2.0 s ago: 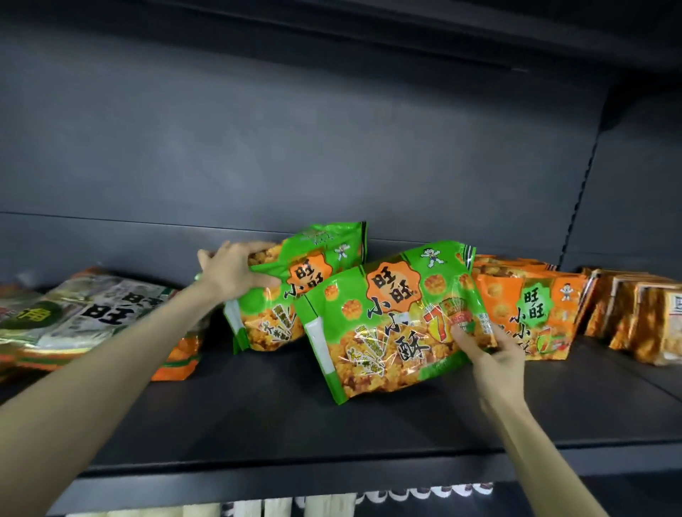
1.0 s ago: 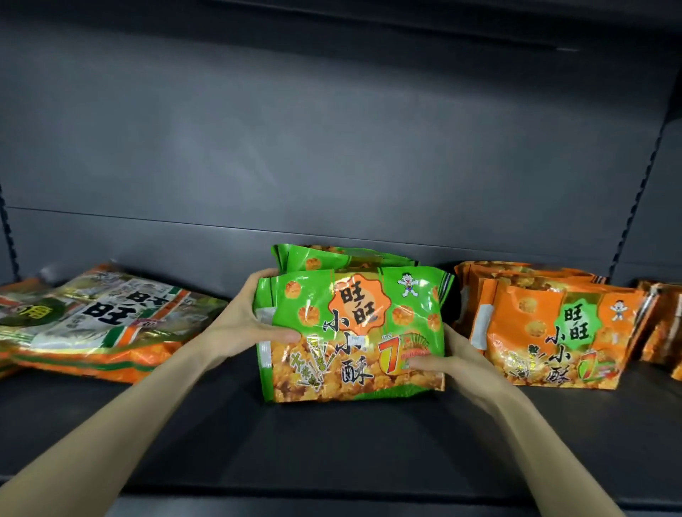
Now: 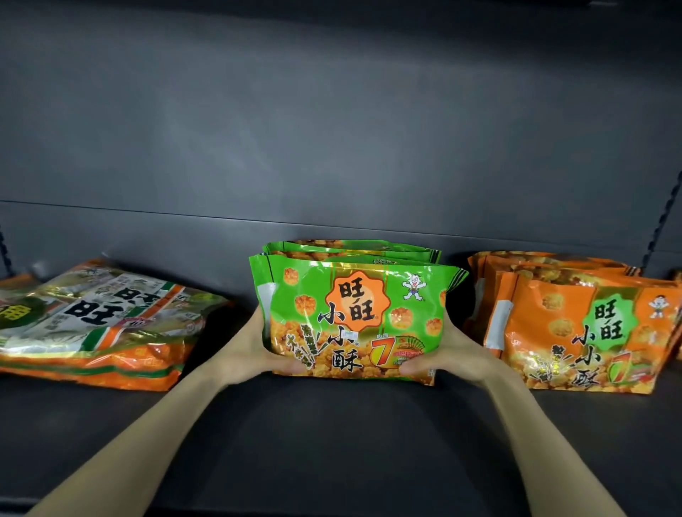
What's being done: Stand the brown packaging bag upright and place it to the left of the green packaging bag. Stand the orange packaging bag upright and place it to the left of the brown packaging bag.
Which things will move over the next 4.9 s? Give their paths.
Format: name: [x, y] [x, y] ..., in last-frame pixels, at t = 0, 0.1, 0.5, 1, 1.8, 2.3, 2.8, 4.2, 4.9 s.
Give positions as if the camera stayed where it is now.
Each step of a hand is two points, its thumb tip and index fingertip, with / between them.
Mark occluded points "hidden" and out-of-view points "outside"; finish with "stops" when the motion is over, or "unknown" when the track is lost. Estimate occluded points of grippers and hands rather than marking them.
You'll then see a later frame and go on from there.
green snack bag: [355, 319] [358, 319] [361, 316] [367, 316] [378, 318] stops
bunch of green snack bags: [352, 250] [359, 251] [364, 250] [366, 250] stops
orange-edged clear rice cracker bag: [101, 323] [101, 323] [101, 323] [101, 323] [101, 323] [101, 323] [84, 325] [144, 263] [141, 260]
orange-edged clear rice cracker bag: [13, 288] [13, 288] [13, 288] [13, 288] [13, 288] [13, 288] outside [69, 282] [86, 263]
left hand: [300, 371]/[294, 303] [302, 369]/[297, 306] [310, 363]/[289, 296] [315, 358]/[289, 322] [256, 362]/[248, 323] outside outside outside [16, 251]/[32, 232]
right hand: [401, 378]/[409, 300] [404, 373]/[411, 301] [409, 356]/[434, 299] [408, 354]/[436, 313] [378, 372]/[381, 337] [131, 348]/[158, 311] [20, 333]/[98, 312] [125, 286]/[166, 258] [130, 277]/[180, 260]

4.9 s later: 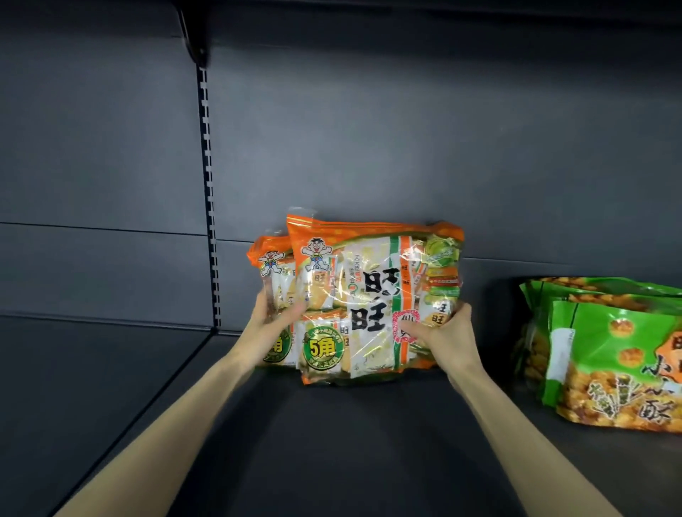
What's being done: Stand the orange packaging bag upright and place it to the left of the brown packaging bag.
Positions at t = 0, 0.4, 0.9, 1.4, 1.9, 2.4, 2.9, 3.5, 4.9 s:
orange-edged clear rice cracker bag: [375, 301] [353, 311] [350, 310] [352, 306] [355, 307] [351, 307] [353, 308] [336, 307] [353, 307]
orange-edged clear rice cracker bag: [279, 298] [267, 266] [337, 233] [361, 229] [362, 231] [367, 230] [373, 231] [359, 231] [384, 231]
left hand: [309, 299]/[282, 274] [312, 356]/[284, 305] [304, 362]/[297, 315] [310, 372]/[296, 312] [309, 344]/[290, 309] [320, 376]/[296, 308] [311, 371]/[298, 311] [298, 367]/[283, 310] [314, 364]/[295, 323]
right hand: [399, 322]/[439, 304] [386, 357]/[390, 320] [383, 372]/[391, 326] [379, 344]/[405, 293] [391, 326]/[404, 292] [385, 293]/[396, 269] [383, 296]/[391, 280] [362, 296]/[374, 273] [396, 282]/[406, 270]

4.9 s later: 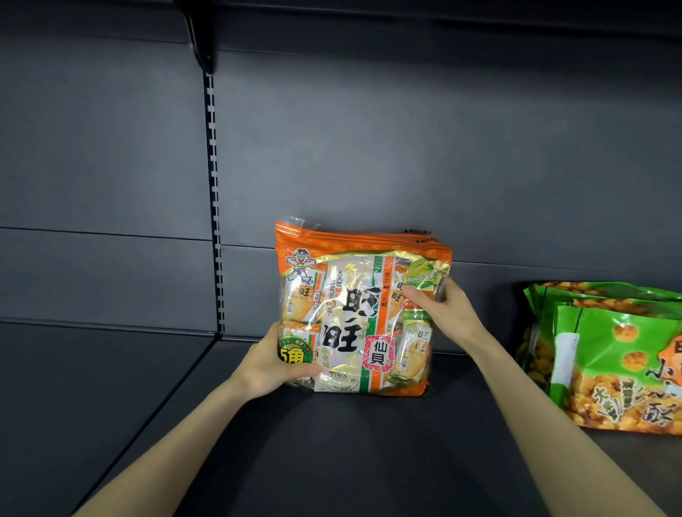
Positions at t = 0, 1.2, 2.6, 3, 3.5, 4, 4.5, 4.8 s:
green snack bag: [634, 368] [634, 368] [595, 364] [566, 362] [522, 359] [522, 359] [545, 358] [546, 360]
bunch of green snack bags: [605, 296] [605, 296] [494, 286] [473, 283] [446, 282] [455, 280] [472, 280] [472, 281]
left hand: [322, 370]/[301, 328] [458, 304]/[437, 271] [635, 365]/[574, 315] [612, 365]/[542, 316] [570, 360]/[494, 311] [543, 387]/[495, 332] [558, 382]/[522, 335] [558, 385]/[524, 336]
right hand: [403, 288]/[412, 275] [547, 292]/[552, 269] outside/[670, 294] outside/[642, 293] [630, 318]/[594, 291] [645, 347]/[666, 281] outside/[678, 281] outside/[664, 297]

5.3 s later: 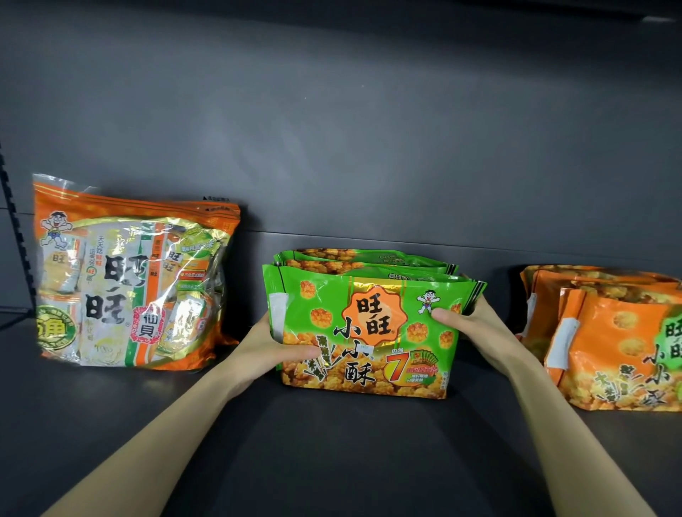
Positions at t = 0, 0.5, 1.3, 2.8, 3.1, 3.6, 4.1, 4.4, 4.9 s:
green snack bag: [368, 334] [369, 333] [372, 334] [347, 331] [347, 331] [352, 331] [353, 331] [351, 331] [340, 331]
bunch of green snack bags: [364, 261] [365, 261] [367, 261] [346, 259] [346, 259] [349, 259] [349, 258] [347, 258] [341, 260]
left hand: [321, 357]/[310, 310] [323, 357]/[312, 311] [328, 357]/[312, 310] [300, 356]/[290, 310] [299, 354]/[292, 310] [303, 355]/[296, 313] [305, 357]/[295, 312] [302, 355]/[289, 320] [320, 357]/[299, 347]
right hand: [425, 318]/[433, 285] [427, 319]/[439, 285] [433, 314]/[441, 287] [399, 311]/[408, 283] [404, 310]/[409, 284] [406, 308]/[412, 283] [409, 310]/[413, 287] [407, 315]/[436, 286] [486, 329]/[496, 297]

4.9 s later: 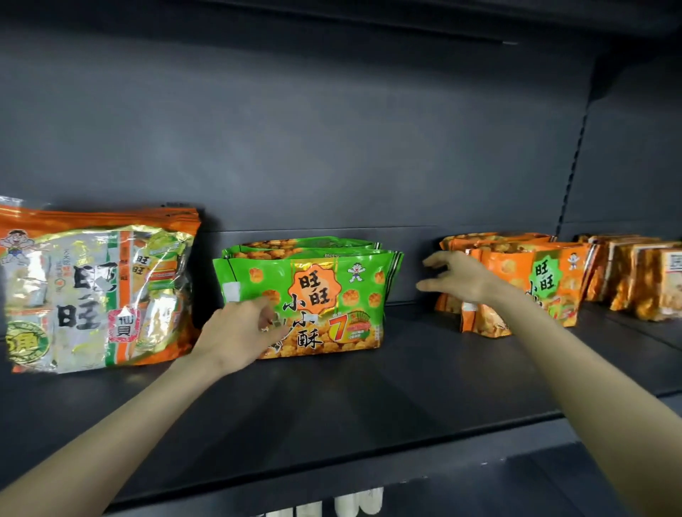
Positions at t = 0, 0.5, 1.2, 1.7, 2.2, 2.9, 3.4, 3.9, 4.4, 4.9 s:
bunch of orange snack bags: [524, 286] [524, 286] [523, 286] [515, 286] [496, 289] [483, 290] [477, 291] stops
left hand: [291, 322]/[273, 319] [476, 286]/[452, 262] [506, 288]/[465, 250] [512, 283]/[458, 248] [507, 284]/[444, 253] [487, 290]/[442, 266] [468, 308]/[439, 278] [464, 306]/[437, 277] [476, 308]/[439, 271] [470, 305]/[440, 275]
right hand: [416, 284]/[422, 261] [543, 254]/[540, 229] [582, 262]/[558, 229] [567, 261]/[546, 233] [544, 260]/[523, 232] [539, 264]/[529, 222] [536, 266]/[545, 227] [536, 266]/[540, 229] stops

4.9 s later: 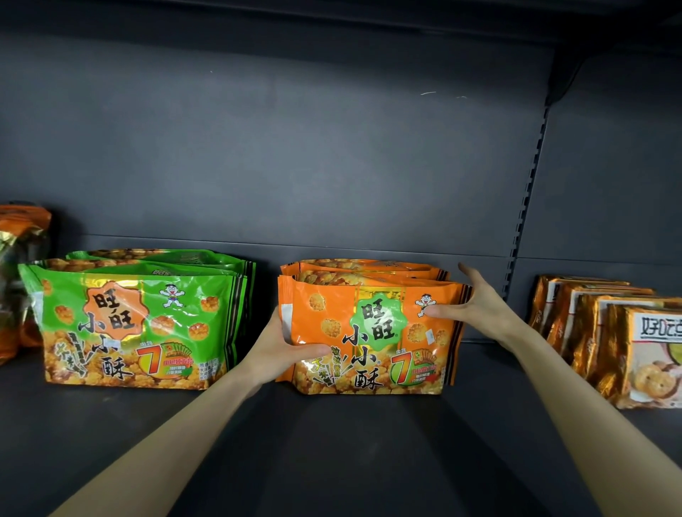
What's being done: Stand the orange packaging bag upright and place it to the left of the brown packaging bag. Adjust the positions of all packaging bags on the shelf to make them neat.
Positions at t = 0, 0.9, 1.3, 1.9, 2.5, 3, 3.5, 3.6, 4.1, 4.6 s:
bunch of brown walnut biscuit packs: [631, 346] [631, 346] [631, 346] [631, 346] [631, 346] [631, 346] [636, 353] [628, 349] [614, 346] [599, 348]
left hand: [327, 352]/[308, 309] [317, 350]/[296, 326] [302, 339]/[280, 326] [472, 333]/[453, 278] outside outside/[670, 316] [681, 393]/[630, 308] [679, 396]/[620, 312] [656, 384]/[603, 314] [634, 392]/[575, 324]
right hand: [426, 310]/[453, 261] [430, 313]/[438, 281] [445, 313]/[453, 276] [575, 340]/[576, 298] outside outside outside outside [680, 362]/[676, 285] [677, 368]/[633, 309]

